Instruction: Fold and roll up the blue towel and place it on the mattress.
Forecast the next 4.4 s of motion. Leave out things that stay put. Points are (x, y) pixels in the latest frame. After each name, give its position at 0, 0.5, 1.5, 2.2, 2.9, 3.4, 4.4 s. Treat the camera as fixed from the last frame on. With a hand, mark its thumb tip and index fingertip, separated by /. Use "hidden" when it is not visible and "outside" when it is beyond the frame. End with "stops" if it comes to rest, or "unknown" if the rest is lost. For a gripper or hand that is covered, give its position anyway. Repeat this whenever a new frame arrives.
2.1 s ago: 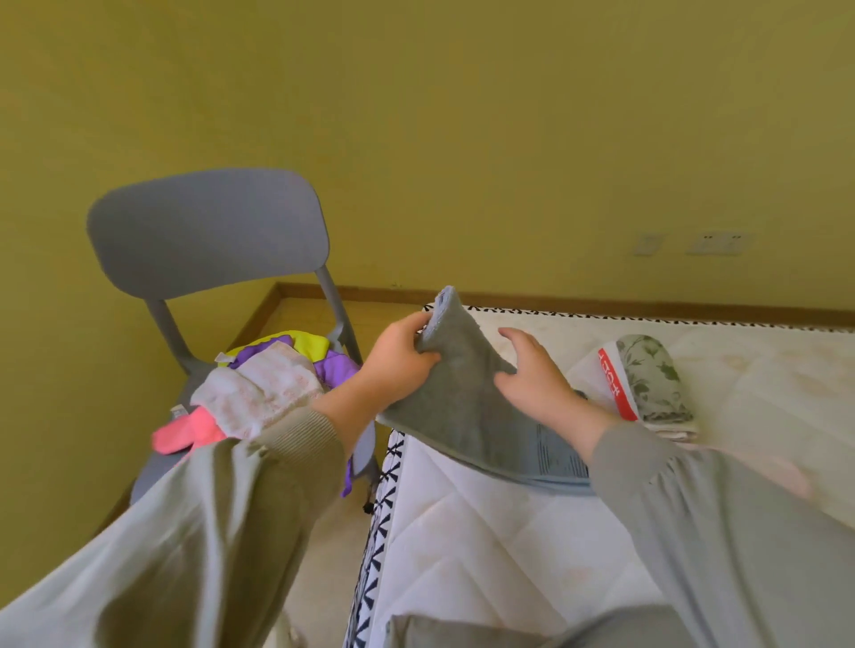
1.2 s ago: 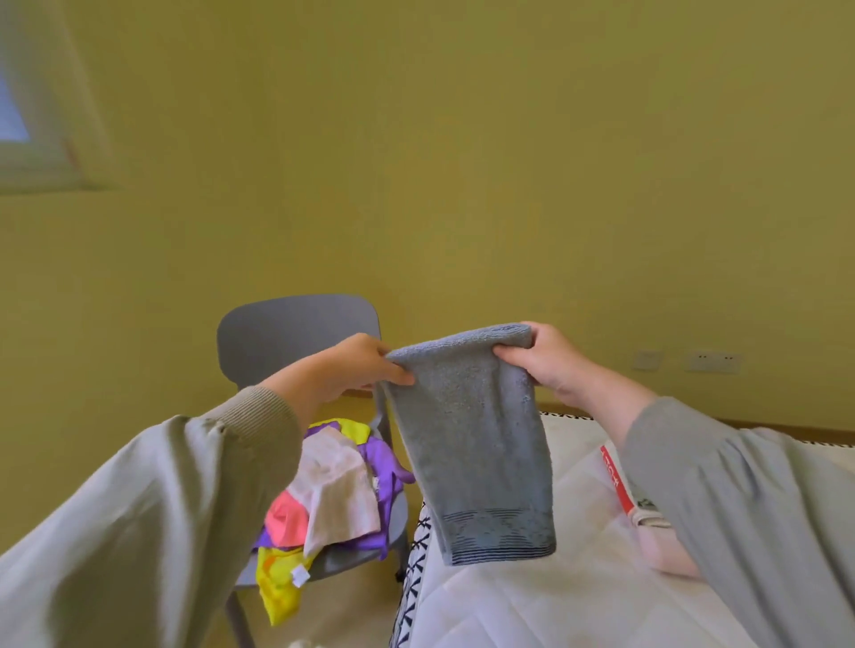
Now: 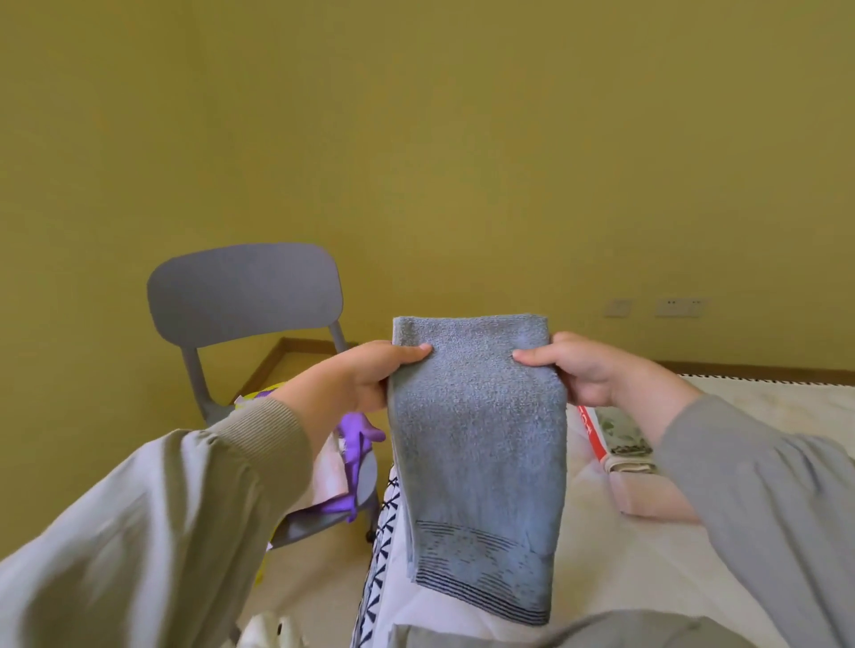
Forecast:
blue towel: (478, 461) (475, 479) (479, 489) (480, 503) (478, 504) (477, 509) (477, 523)
left hand: (431, 354)/(438, 364) (433, 389)/(440, 392) (442, 386)/(444, 398) (442, 434)/(437, 428) (431, 432)/(438, 421) (421, 465)/(434, 456) (417, 505)/(434, 489)
right hand: (508, 362)/(501, 361) (508, 393)/(511, 398) (515, 394)/(510, 405) (511, 442)/(515, 436) (517, 445)/(513, 431) (514, 478)/(513, 459) (512, 514)/(504, 492)

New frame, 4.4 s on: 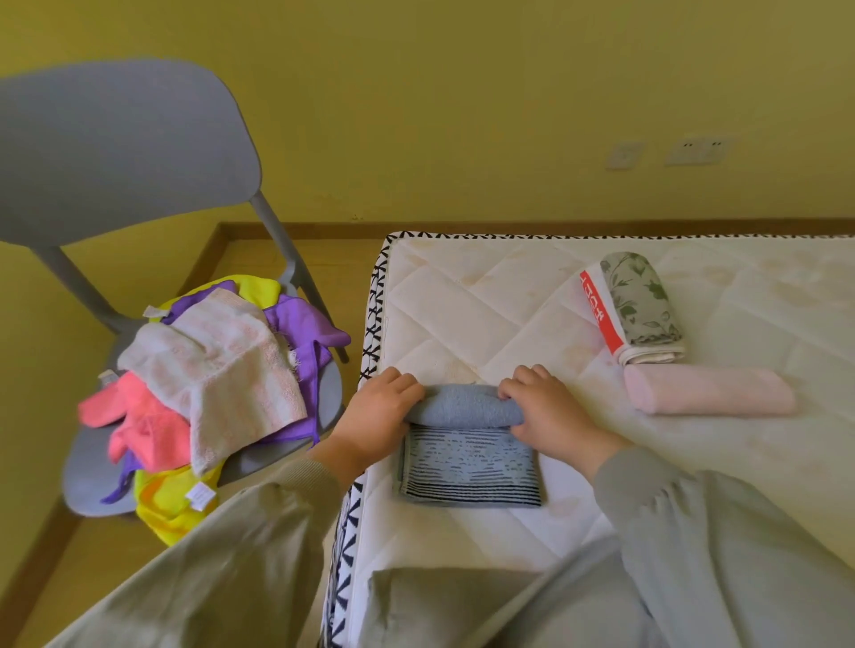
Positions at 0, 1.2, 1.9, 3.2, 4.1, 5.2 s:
blue towel: (466, 438) (461, 404) (458, 419) (471, 430) (493, 418) (731, 280)
left hand: (391, 425)/(412, 405) (392, 423)/(414, 395) (441, 407)/(440, 386) (424, 457)/(418, 412) (458, 373)/(461, 346) (601, 417)/(578, 334)
right hand: (507, 423)/(498, 398) (519, 416)/(496, 387) (472, 412)/(463, 390) (505, 426)/(502, 401) (477, 425)/(468, 400) (707, 272)/(711, 283)

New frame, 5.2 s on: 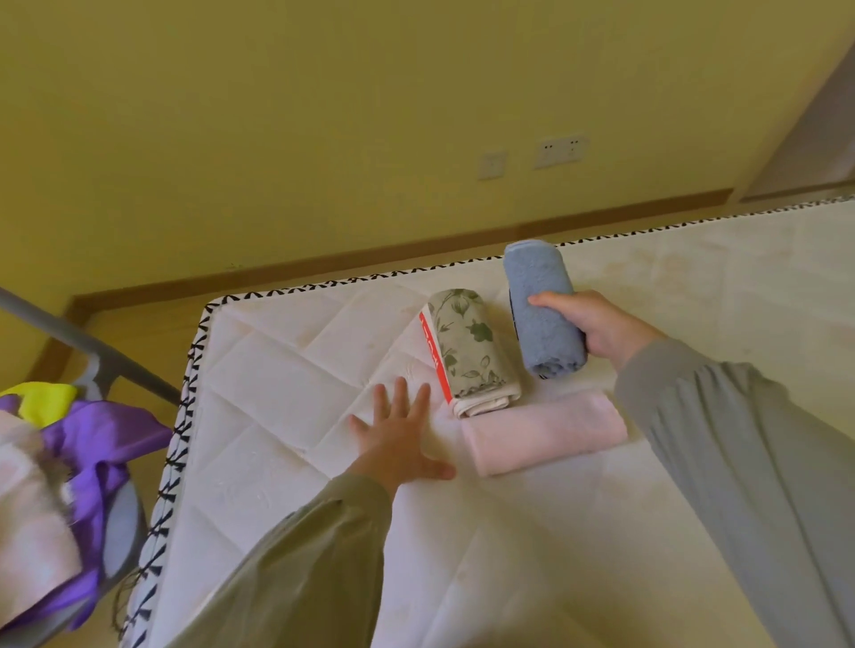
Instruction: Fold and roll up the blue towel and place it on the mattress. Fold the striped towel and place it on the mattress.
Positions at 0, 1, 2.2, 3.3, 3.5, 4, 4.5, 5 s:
blue towel: (542, 309) (524, 336) stops
pink and white striped towel: (29, 514) (29, 514) (29, 514) (54, 490) (51, 487) (51, 450) (34, 402) (23, 347)
left hand: (453, 473)/(424, 381) (454, 475)/(425, 383) (317, 444)/(293, 377) outside outside outside outside outside
right hand: (525, 300)/(534, 309) (521, 327)/(527, 292) (390, 370)/(403, 323) (1, 625)/(2, 536) (1, 625)/(2, 529) outside outside outside

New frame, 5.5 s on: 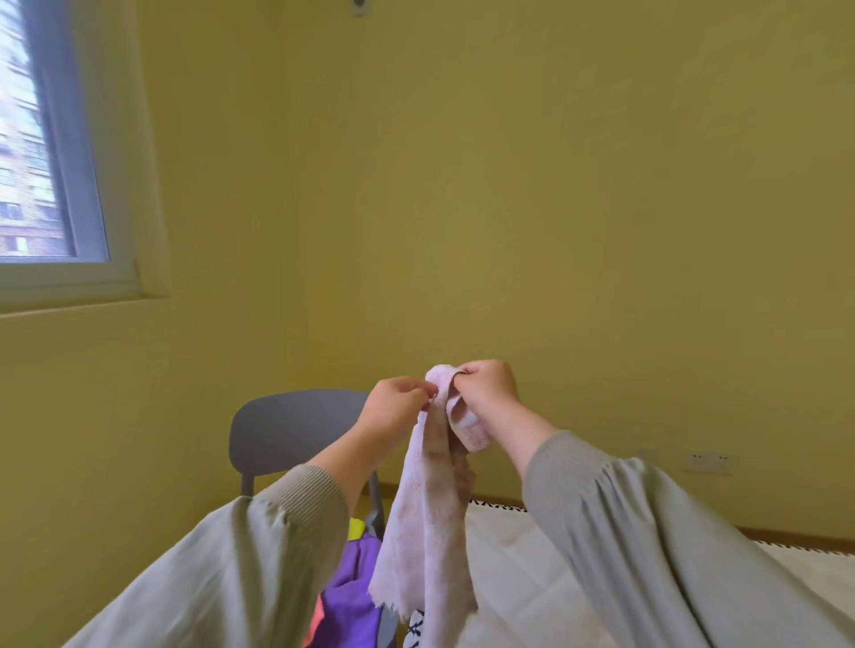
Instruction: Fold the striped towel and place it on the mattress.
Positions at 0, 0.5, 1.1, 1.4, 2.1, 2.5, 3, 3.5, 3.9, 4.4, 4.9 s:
pink and white striped towel: (432, 508) (536, 453) (510, 475) (511, 471) (465, 479) (488, 500) (480, 492) (494, 532) (487, 572) (489, 567) (491, 565)
left hand: (420, 399)/(440, 395) (492, 335)/(503, 335) (529, 326)/(527, 326) (478, 328)/(472, 342) (444, 364)/(437, 387) (423, 388)/(426, 409) (403, 382)/(406, 407) (409, 411)/(407, 431) (426, 480)/(421, 499) (439, 480)/(445, 478) (428, 516)/(430, 513)
right hand: (457, 385)/(447, 393) (519, 312)/(518, 309) (530, 332)/(519, 323) (536, 351)/(520, 352) (496, 416)/(498, 418) (540, 461)/(554, 468) (564, 435)/(583, 446) (564, 441)/(596, 445) (582, 512)/(574, 518) (553, 496)/(551, 497) (571, 526)/(569, 542)

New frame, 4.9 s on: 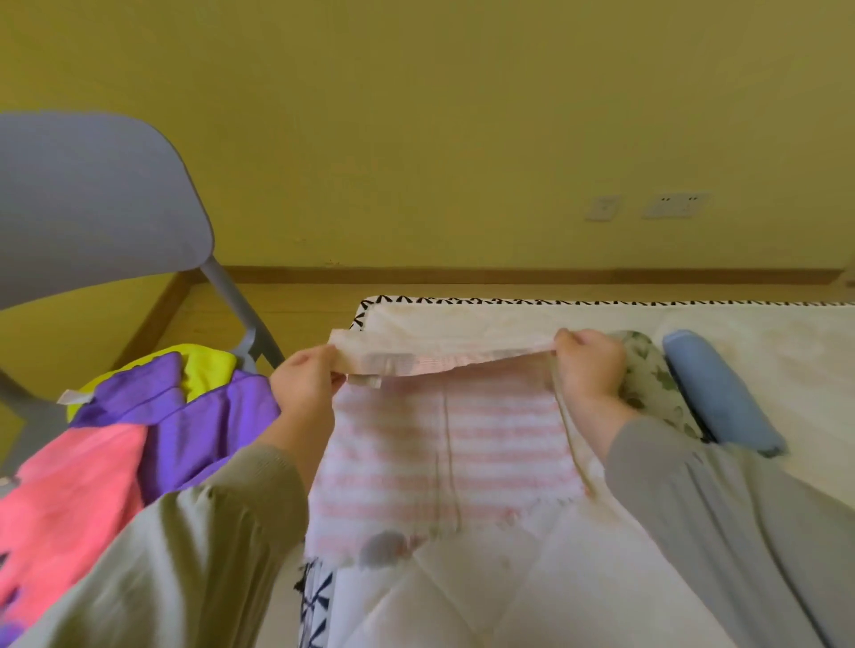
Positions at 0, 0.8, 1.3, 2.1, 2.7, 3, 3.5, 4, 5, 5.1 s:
pink and white striped towel: (448, 441) (447, 456) (450, 442) (451, 395) (455, 398) (451, 394) (451, 407) stops
left hand: (330, 352)/(333, 349) (319, 474)/(304, 458) (330, 408)/(330, 422) (367, 415)/(357, 413) (357, 466)/(371, 448) (303, 474)/(328, 467) (346, 478)/(334, 490) (403, 414)/(390, 374) (405, 405)/(394, 364) (416, 397)/(416, 356)
right hand: (565, 339)/(561, 363) (565, 453)/(577, 450) (550, 395)/(561, 387) (513, 393)/(513, 361) (508, 445)/(495, 439) (523, 448)/(510, 449) (504, 458)/(506, 474) (457, 405)/(461, 369) (439, 389)/(445, 356) (439, 390)/(445, 356)

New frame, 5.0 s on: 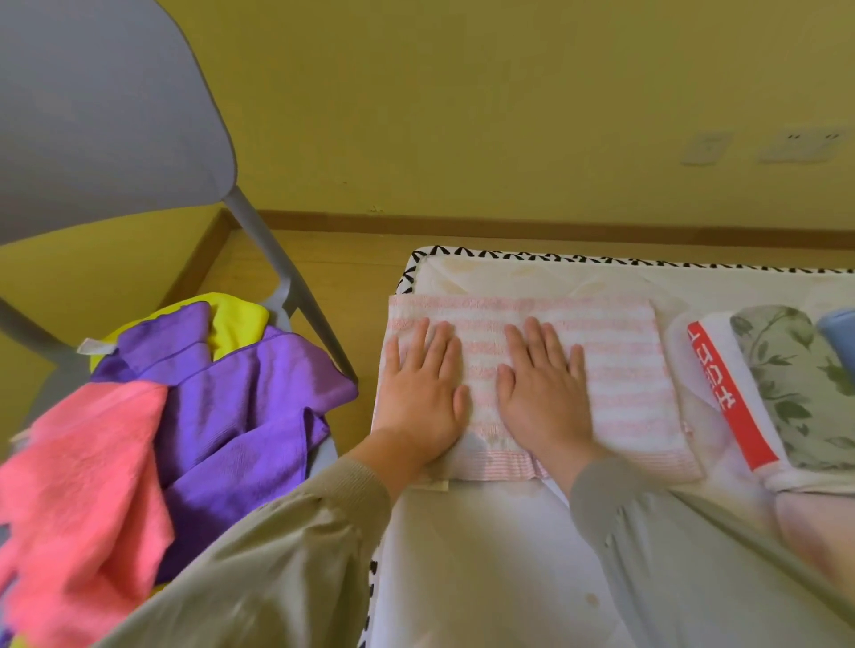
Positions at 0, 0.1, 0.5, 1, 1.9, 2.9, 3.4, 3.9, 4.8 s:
left hand: (464, 379)/(451, 328) (477, 370)/(478, 319) (429, 326)/(403, 278) (478, 395)/(469, 344) (478, 411)/(474, 357) unknown
right hand: (505, 361)/(513, 321) (505, 363)/(513, 321) (507, 360)/(513, 319) (572, 371)/(582, 332) (643, 335)/(630, 313) unknown

